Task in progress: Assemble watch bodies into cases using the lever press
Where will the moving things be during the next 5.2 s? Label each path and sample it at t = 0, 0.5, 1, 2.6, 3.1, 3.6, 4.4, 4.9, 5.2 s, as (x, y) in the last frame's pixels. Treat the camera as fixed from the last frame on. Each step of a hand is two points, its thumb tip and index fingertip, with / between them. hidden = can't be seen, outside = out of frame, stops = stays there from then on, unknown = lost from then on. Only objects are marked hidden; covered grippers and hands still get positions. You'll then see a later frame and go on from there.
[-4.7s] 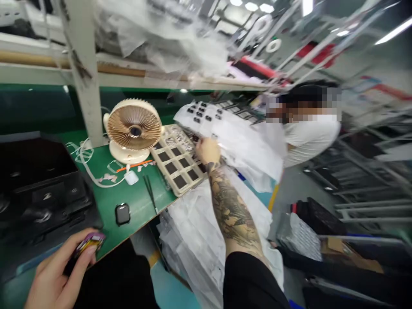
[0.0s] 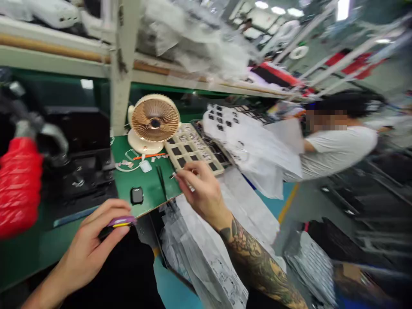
purple watch case: (122, 222) (92, 218) (105, 213) hidden hidden (100, 215) (79, 212) (76, 214) (80, 223)
purple watch back cover: hidden hidden hidden hidden hidden (255, 217) (83, 216) (77, 213) (79, 222)
small metal watch part: (173, 175) (150, 187) (119, 203) hidden hidden hidden hidden hidden hidden
left hand: (124, 225)/(132, 221) (96, 216)/(105, 223) (108, 215)/(114, 212) unknown
right hand: (179, 177)/(176, 175) (108, 211)/(100, 211) (120, 200)/(116, 200) (250, 223)/(256, 223) (245, 222)/(250, 221) (250, 216)/(248, 214) (94, 220)/(75, 213) (92, 213)/(85, 196) (86, 218)/(80, 218)

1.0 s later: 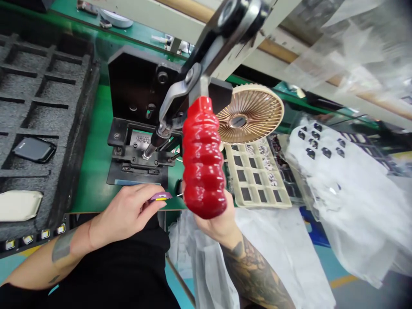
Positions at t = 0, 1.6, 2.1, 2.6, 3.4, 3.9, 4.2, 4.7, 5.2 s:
purple watch case: (160, 197) hidden hidden (156, 196) (138, 184) (137, 185) (141, 196) (133, 179) (133, 195)
red-handled press lever: (203, 159) (203, 159) (203, 159) (203, 159) (203, 159) (203, 159) (203, 159) (219, 165) hidden
purple watch back cover: hidden hidden hidden (326, 287) (145, 191) (139, 185) (141, 195) (133, 179) (133, 195)
right hand: (182, 193)/(176, 190) (299, 282)/(309, 287) (289, 276)/(296, 277) (319, 282)/(313, 276) (149, 198)/(143, 187) (149, 190)/(149, 173) (147, 195)/(141, 191) (170, 140)/(171, 134) (182, 183)/(192, 158)

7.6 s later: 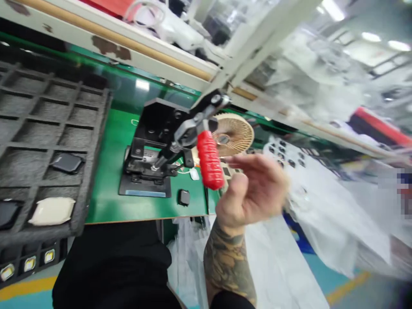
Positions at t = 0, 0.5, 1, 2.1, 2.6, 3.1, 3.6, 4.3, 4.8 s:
cream watch case: hidden hidden hidden (140, 193) (150, 198) (154, 203) (155, 206) (161, 208) (166, 210)
black tweezers: (207, 199) hidden hidden (182, 202) (264, 217) (219, 169) (206, 195) stops
clear protective film: hidden hidden hidden (154, 195) (224, 243) hidden hidden hidden hidden
right hand: (233, 178)/(245, 159) (219, 191)/(217, 183) unknown

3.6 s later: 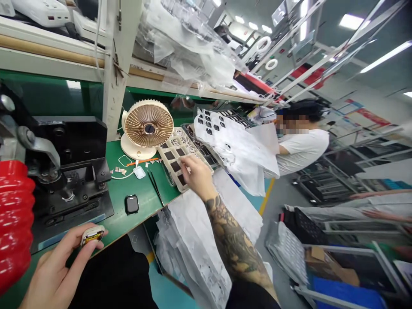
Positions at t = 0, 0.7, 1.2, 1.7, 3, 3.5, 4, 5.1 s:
cream watch case: (93, 235) (96, 236) (99, 237) (105, 228) hidden hidden (78, 238) (66, 229)
small metal watch part: hidden hidden (179, 150) (112, 229) hidden hidden hidden hidden
left hand: (92, 243)/(94, 227) (91, 229)/(92, 219) (102, 238)/(104, 232) (102, 227)/(109, 209) unknown
right hand: (181, 165)/(175, 161) (177, 142)/(175, 145) (182, 145)/(183, 149) (114, 223)/(118, 225) (193, 216)/(189, 213) (235, 257)/(232, 246) (242, 245)/(240, 243) (78, 252)/(49, 256)

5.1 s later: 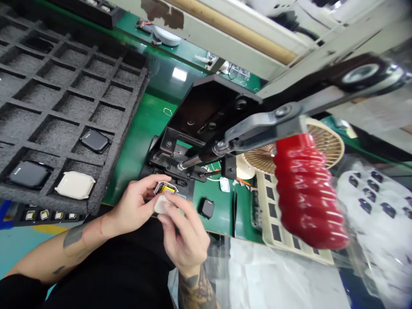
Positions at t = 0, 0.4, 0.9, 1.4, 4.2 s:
cream watch case: (166, 189) (164, 187) (170, 199) (164, 183) hidden
red-handled press lever: (308, 191) (308, 191) (308, 191) (266, 172) hidden
cream watch back cover: (161, 204) (164, 187) (170, 198) (164, 183) hidden
left hand: (166, 197)/(172, 179) (165, 193)/(173, 178) (164, 201)/(173, 194) (166, 191)/(167, 170) (53, 137)/(79, 138)
right hand: (166, 213)/(164, 203) (166, 201)/(163, 190) (177, 200)/(171, 195) (258, 203)/(239, 138) unknown

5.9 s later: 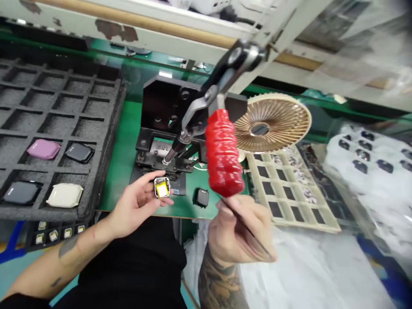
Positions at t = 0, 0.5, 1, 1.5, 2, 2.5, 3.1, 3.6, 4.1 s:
black watch case: (162, 187) (155, 190) (156, 192) (155, 192) (155, 193) (154, 191) (166, 197) (165, 202) (163, 204)
black tweezers: (245, 225) (216, 224) (195, 218) (204, 222) (196, 206) (205, 209) (275, 181) (225, 185) (229, 202)
clear protective film: hidden hidden hidden hidden hidden (169, 193) (233, 202) hidden hidden
left hand: (166, 200)/(167, 179) (163, 196)/(164, 179) (164, 196)/(166, 183) (164, 197)/(166, 184) (164, 197)/(166, 184) (163, 194)/(164, 182) (167, 198)/(170, 186) (164, 205)/(165, 196) (164, 204)/(161, 195)
right hand: (220, 202)/(229, 199) (191, 207)/(193, 202) (172, 205)/(172, 201) (180, 209)/(180, 207) (176, 197)/(176, 197) (189, 206)/(190, 201) (244, 171)/(243, 178) (231, 179)/(220, 174) (271, 189)/(260, 180)

